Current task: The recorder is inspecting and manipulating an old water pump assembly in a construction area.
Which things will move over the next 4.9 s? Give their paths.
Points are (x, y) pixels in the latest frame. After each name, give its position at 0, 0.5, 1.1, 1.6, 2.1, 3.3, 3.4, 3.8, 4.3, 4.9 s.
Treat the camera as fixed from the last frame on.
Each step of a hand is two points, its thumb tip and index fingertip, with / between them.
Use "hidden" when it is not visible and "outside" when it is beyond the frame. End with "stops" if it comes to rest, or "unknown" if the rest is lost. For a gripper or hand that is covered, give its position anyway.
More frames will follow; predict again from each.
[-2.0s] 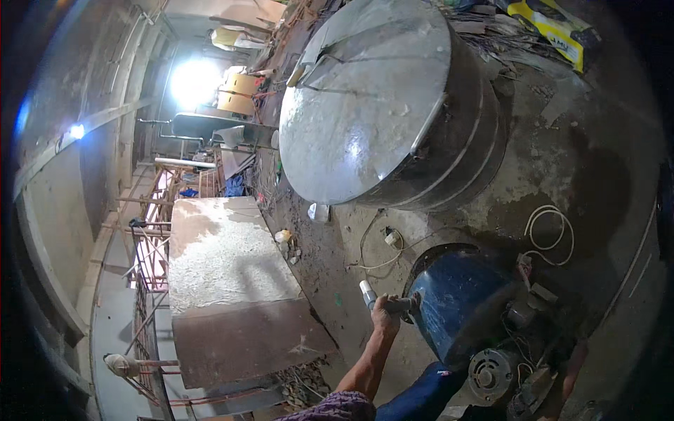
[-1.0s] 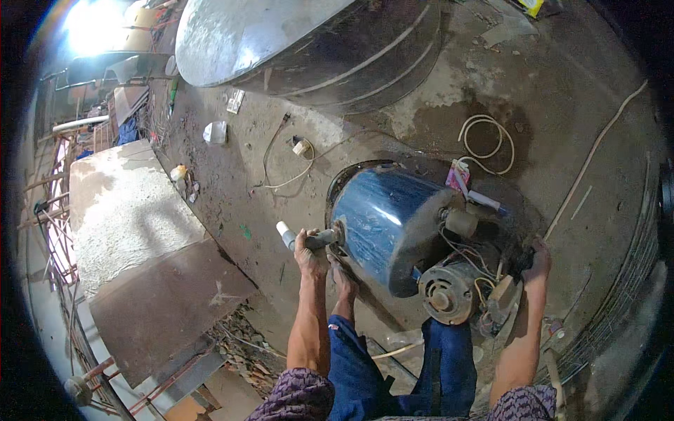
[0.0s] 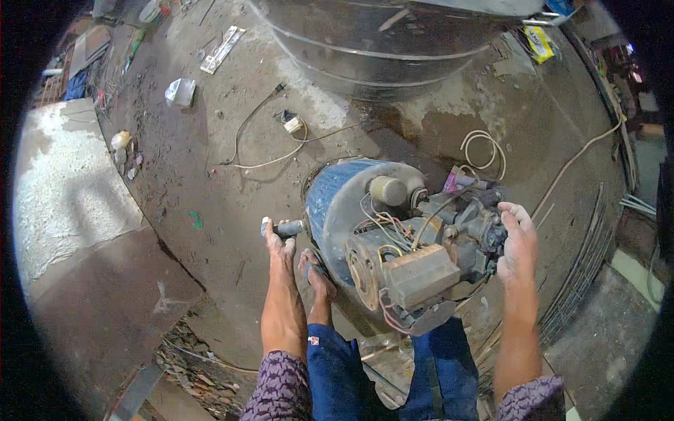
old water pump with blue pressure tank: (398, 232) (401, 229) (397, 223) (377, 229) (363, 226) (359, 222) (362, 222) (355, 219) (355, 219) (362, 220)
left hand: (268, 220)/(275, 222) (274, 222)/(282, 223) (290, 261)/(293, 258) (287, 250)/(290, 239) (294, 254)/(298, 249) (289, 230)/(282, 225) (291, 234)/(282, 227) (276, 226)/(268, 223) (276, 223)/(267, 216) (265, 267)/(257, 245)
right hand: (506, 213)/(500, 209) (484, 204)/(476, 205) (471, 204)/(467, 199) (456, 213)/(452, 208) (443, 216)/(440, 210) (438, 297)/(454, 281) (434, 313)/(444, 303) (400, 368)/(402, 365) (395, 368)/(394, 363) (395, 375)/(394, 370)

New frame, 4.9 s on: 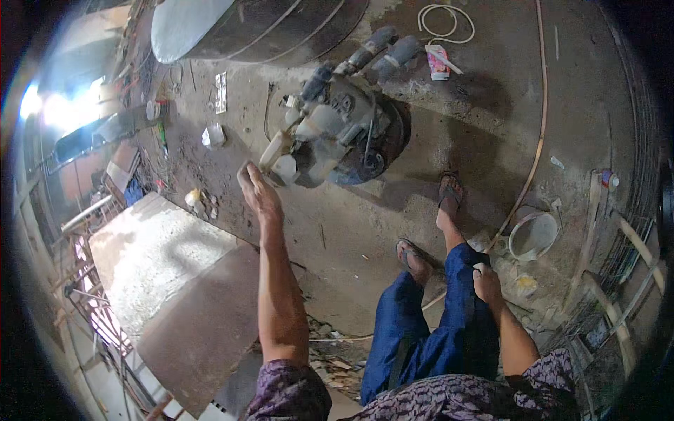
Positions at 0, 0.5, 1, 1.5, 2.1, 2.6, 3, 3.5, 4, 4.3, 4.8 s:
left hand: (257, 166)/(260, 164) (403, 321)/(392, 313) (428, 329)/(416, 323) (438, 330)/(426, 325) (439, 330)/(428, 326) (439, 330)/(428, 326) (434, 329)/(426, 325) (433, 329)/(425, 325) (433, 328)/(424, 324) (432, 328)/(423, 324) (418, 323)/(408, 319)
right hand: (476, 271)/(476, 266) (445, 295)/(449, 287) (466, 293)/(468, 286) stops

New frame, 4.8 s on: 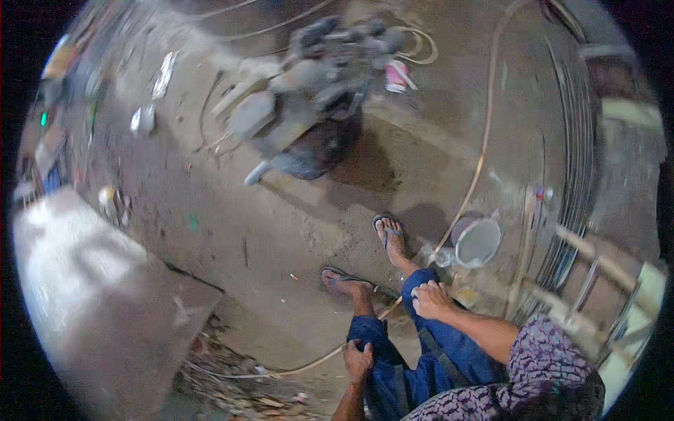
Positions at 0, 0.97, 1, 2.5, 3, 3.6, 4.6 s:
left hand: (370, 344)/(357, 341) (353, 316)/(340, 311) (354, 316)/(341, 310) (345, 305)/(334, 300) (336, 187)/(310, 163) (355, 143)/(339, 119) (311, 169)/(300, 169)

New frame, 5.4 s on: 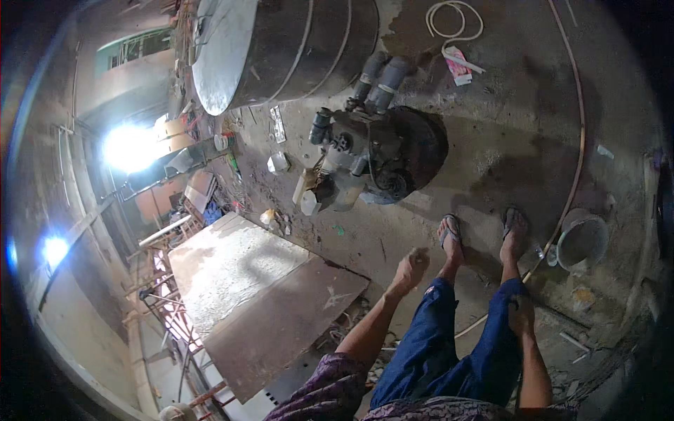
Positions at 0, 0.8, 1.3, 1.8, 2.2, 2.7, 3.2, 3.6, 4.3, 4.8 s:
left hand: (429, 256)/(426, 248) (374, 299)/(377, 291) (386, 310)/(389, 302) (382, 320)/(383, 313) (370, 327)/(373, 321) unknown
right hand: (516, 302)/(518, 298) (463, 333)/(473, 321) (441, 347)/(452, 336) (446, 353)/(456, 344) (426, 352)/(435, 344) (389, 338)/(394, 328) (435, 349)/(445, 344) (438, 358)/(446, 353) (447, 341)/(454, 336) (438, 292)/(445, 286)

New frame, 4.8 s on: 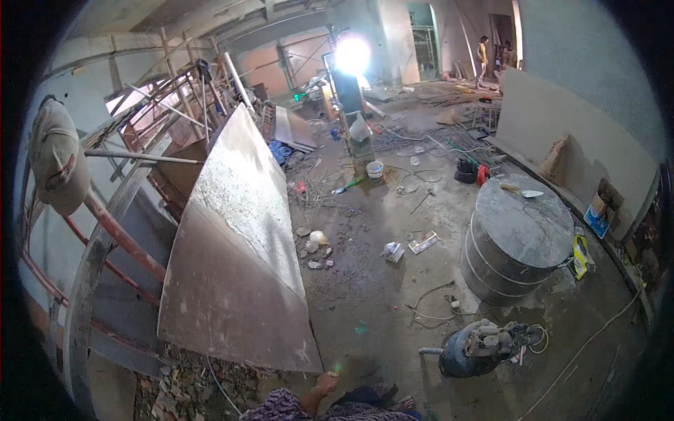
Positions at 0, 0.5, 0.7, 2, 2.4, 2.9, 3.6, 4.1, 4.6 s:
left hand: (344, 378)/(342, 379) (334, 385)/(334, 385) (327, 358)/(327, 357) (326, 273)/(326, 274) (324, 237)/(324, 240) (359, 218)/(363, 219) (361, 231)/(364, 233) (369, 226)/(371, 228) (368, 228)/(370, 230)
right hand: (464, 414)/(464, 414) (443, 386)/(443, 385) (433, 379)/(434, 378) (418, 263)/(420, 265) (408, 287)/(409, 293) (366, 311)/(368, 320) (385, 328)/(386, 333) (374, 322)/(372, 334) (371, 322)/(371, 333)

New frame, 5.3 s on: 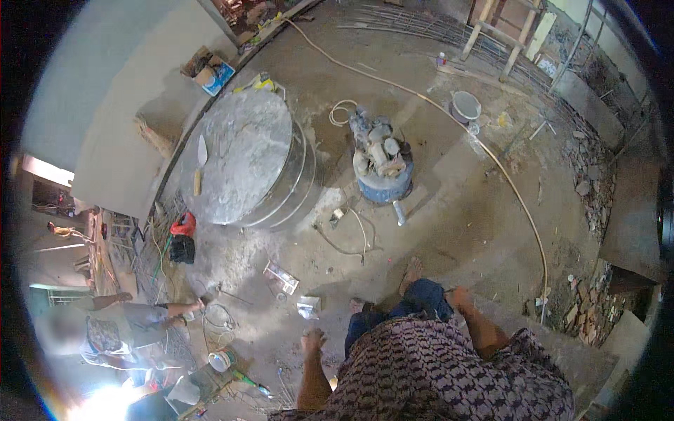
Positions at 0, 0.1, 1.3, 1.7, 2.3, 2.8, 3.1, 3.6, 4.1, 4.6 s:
left hand: (321, 327)/(322, 326) (328, 317)/(330, 317) (433, 191)/(430, 192) (433, 176)/(425, 182) (413, 152)/(397, 159) (406, 147)/(399, 148) (412, 139)/(396, 148) (417, 142)/(400, 149) (420, 143)/(402, 146) (415, 139)/(397, 145)
right hand: (446, 291)/(455, 288) (457, 281)/(464, 281) (527, 211)/(525, 213) (527, 178)/(525, 181) (470, 166)/(468, 165) (436, 195)/(428, 194) (445, 201)/(435, 201) (449, 198)/(443, 201) (450, 202)/(444, 202) (458, 200)/(453, 200)

